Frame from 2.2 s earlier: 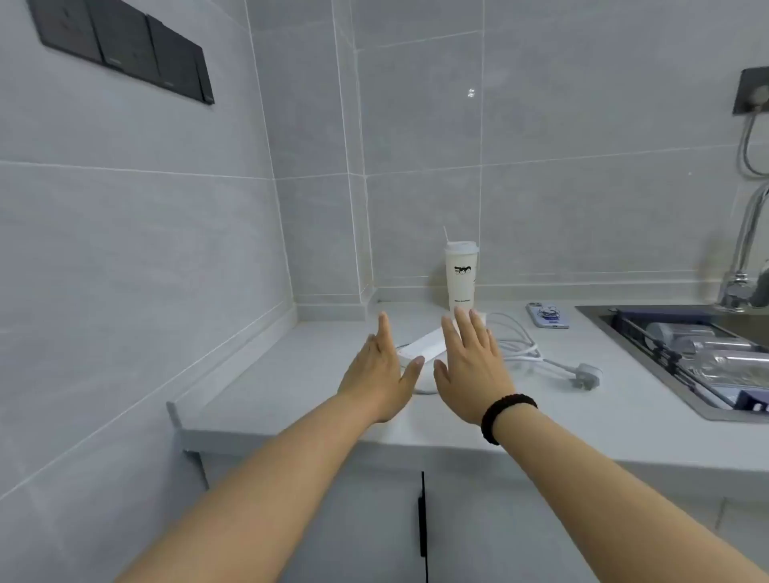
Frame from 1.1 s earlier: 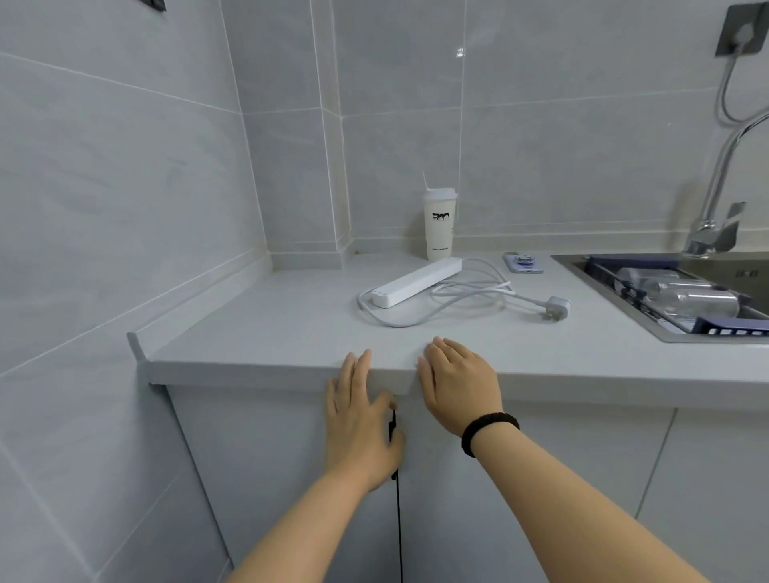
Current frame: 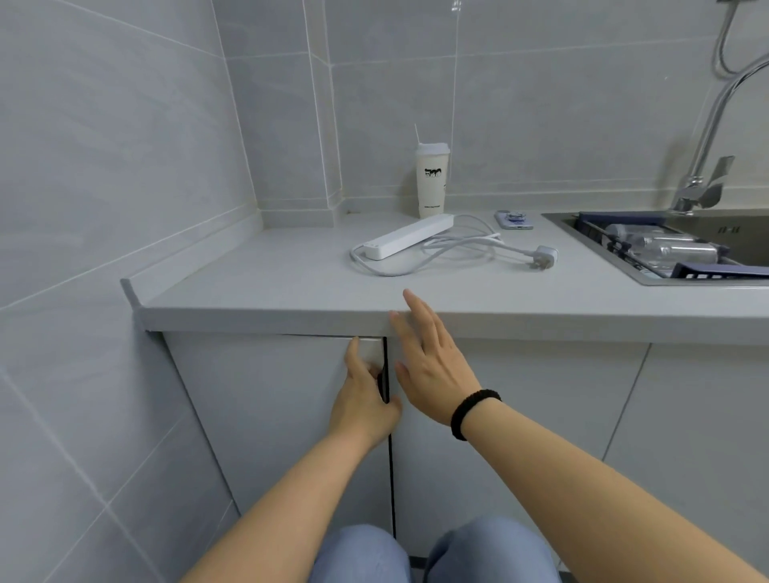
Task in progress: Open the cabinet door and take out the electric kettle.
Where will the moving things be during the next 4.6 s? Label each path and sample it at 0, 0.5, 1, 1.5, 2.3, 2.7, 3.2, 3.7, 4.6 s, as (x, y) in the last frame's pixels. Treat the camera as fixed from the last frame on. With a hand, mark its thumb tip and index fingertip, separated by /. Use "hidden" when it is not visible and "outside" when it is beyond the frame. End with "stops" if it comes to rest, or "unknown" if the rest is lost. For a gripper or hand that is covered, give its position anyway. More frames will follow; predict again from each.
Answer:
white cabinet door with black handle: (291, 435) (271, 465) (247, 474) (231, 482) (194, 539) (156, 551) (114, 537) (109, 543) (85, 538)
left hand: (399, 392)/(356, 332) (364, 425)/(337, 360) (331, 478)/(303, 403) (306, 500)/(271, 422) (129, 472)/(142, 439) (54, 463)/(70, 444) (6, 436)/(35, 421) outside/(24, 415) (166, 424)/(173, 423)
right hand: (405, 359)/(400, 315) (378, 420)/(362, 371) (323, 446)/(315, 412) (293, 470)/(287, 437) (147, 566)/(149, 515) outside/(13, 571) outside outside (223, 456)/(216, 457)

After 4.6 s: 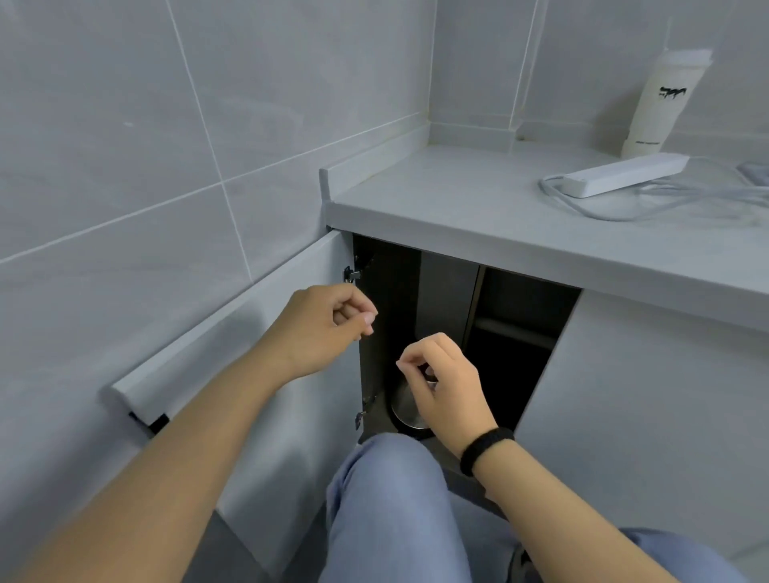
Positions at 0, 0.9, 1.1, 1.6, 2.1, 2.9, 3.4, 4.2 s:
stainless steel electric kettle: (410, 400) (410, 400) (410, 400) (410, 400) (426, 384) (424, 386) (421, 379) (414, 371)
left hand: (367, 318)/(376, 318) (430, 359)/(438, 352) (426, 362)/(435, 356) (419, 361)/(426, 344) (412, 358)/(420, 342) (402, 356)/(411, 343) (403, 354)/(410, 342) (427, 412)/(427, 413)
right hand: (405, 363)/(400, 362) (481, 360)/(478, 360) (480, 355)/(475, 354) (453, 349)/(459, 343) (446, 380)/(462, 359) (437, 396)/(445, 398) (435, 386)/(444, 387) (432, 376)/(442, 376)

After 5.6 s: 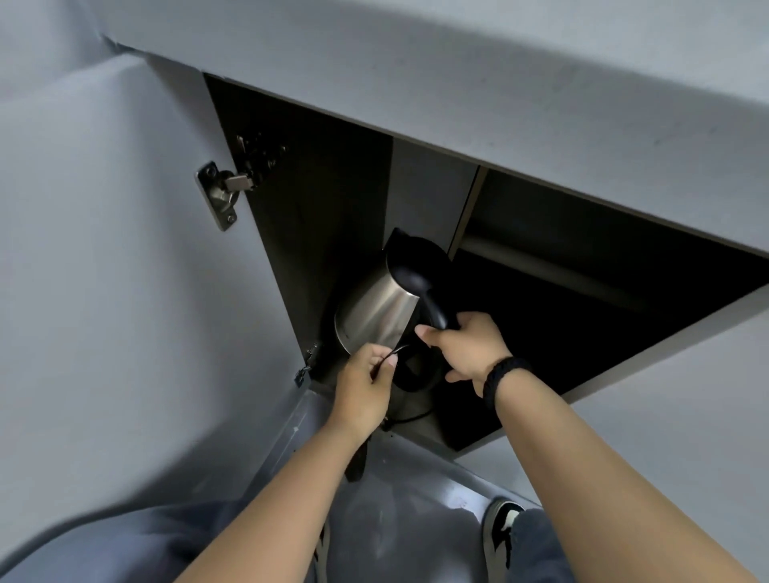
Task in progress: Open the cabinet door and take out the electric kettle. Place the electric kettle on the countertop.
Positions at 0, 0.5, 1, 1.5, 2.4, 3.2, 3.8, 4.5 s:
stainless steel electric kettle: (392, 301) (379, 316) (386, 345) (391, 371) outside hidden hidden hidden
black round kettle base with cord: (415, 370) (405, 400) (385, 521) (398, 529) outside hidden hidden hidden
left hand: (392, 356)/(397, 357) (376, 341)/(408, 357) (429, 368)/(416, 405) (440, 406)/(422, 394) (434, 496)/(432, 513) unknown
right hand: (417, 325)/(430, 333) (402, 358)/(419, 364) (405, 405)/(404, 376) (400, 444)/(407, 374) (505, 501)/(519, 519) unknown

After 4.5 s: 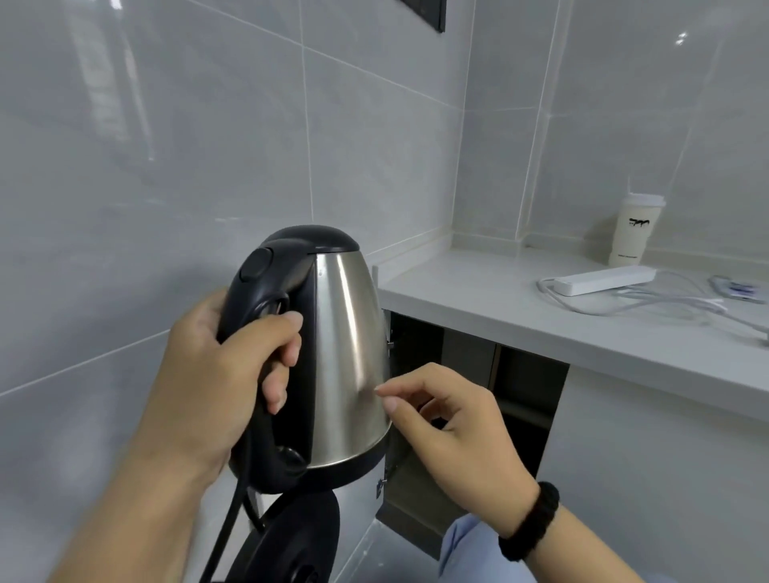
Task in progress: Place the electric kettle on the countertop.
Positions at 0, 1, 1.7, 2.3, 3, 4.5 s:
white cabinet door with black handle: (354, 507) (301, 495) (344, 498) (389, 500) (454, 472) (442, 343)
stainless steel electric kettle: (318, 358) (208, 357) (274, 333) (325, 334) (411, 326) (487, 298)
black round kettle base with cord: (288, 547) (169, 544) (228, 539) (275, 550) (376, 488) (455, 419)
left hand: (299, 319)/(285, 333) (177, 328)/(172, 335) (244, 302)/(233, 312) (302, 299)/(294, 308) (397, 301)/(385, 305) (477, 274)/(462, 275)
right hand: (386, 401)/(373, 393) (292, 420)/(284, 386) (308, 445)/(310, 396) (397, 453)/(396, 405) (510, 424)/(484, 374) (575, 398)/(575, 354)

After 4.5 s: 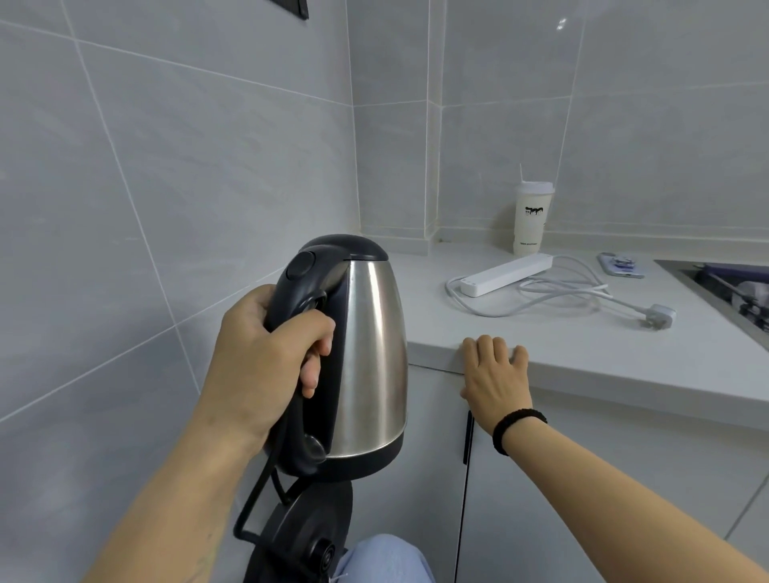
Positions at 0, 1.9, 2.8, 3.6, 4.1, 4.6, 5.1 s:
stainless steel electric kettle: (347, 358) hidden (424, 137) (410, 152) (416, 158) (422, 199) (425, 217)
black round kettle base with cord: (306, 541) hidden (396, 185) (389, 272) (405, 274) (433, 283) (447, 318)
white power strip with cable: (506, 274) hidden (509, 252) (495, 230) stops

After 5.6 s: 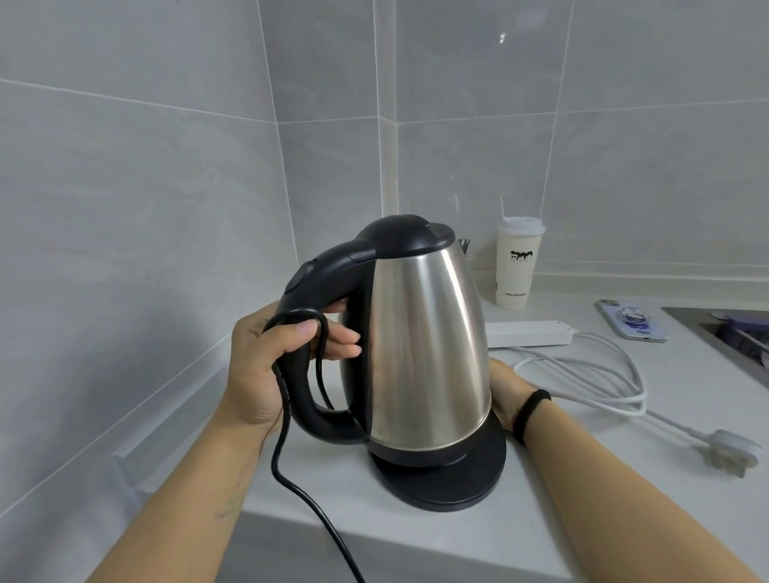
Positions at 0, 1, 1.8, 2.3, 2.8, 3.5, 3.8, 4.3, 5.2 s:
stainless steel electric kettle: (408, 343) (403, 366) (419, 374) (445, 371) (460, 365) (432, 337) (389, 318) (382, 314) (381, 320)
black round kettle base with cord: (439, 463) (438, 499) (438, 499) (451, 496) (463, 494) (428, 448) (388, 416) (384, 405) (386, 413)
left hand: (319, 327)/(348, 328) (312, 352)/(340, 340) (317, 360)/(379, 358) unknown
right hand: (452, 369)/(442, 372) (481, 337)/(471, 370) (425, 465)/(470, 351) (448, 482)/(497, 361) (468, 480)/(519, 362) (432, 409)/(485, 329) (398, 378)/(434, 313) (396, 369)/(421, 304) (394, 383)/(427, 304)

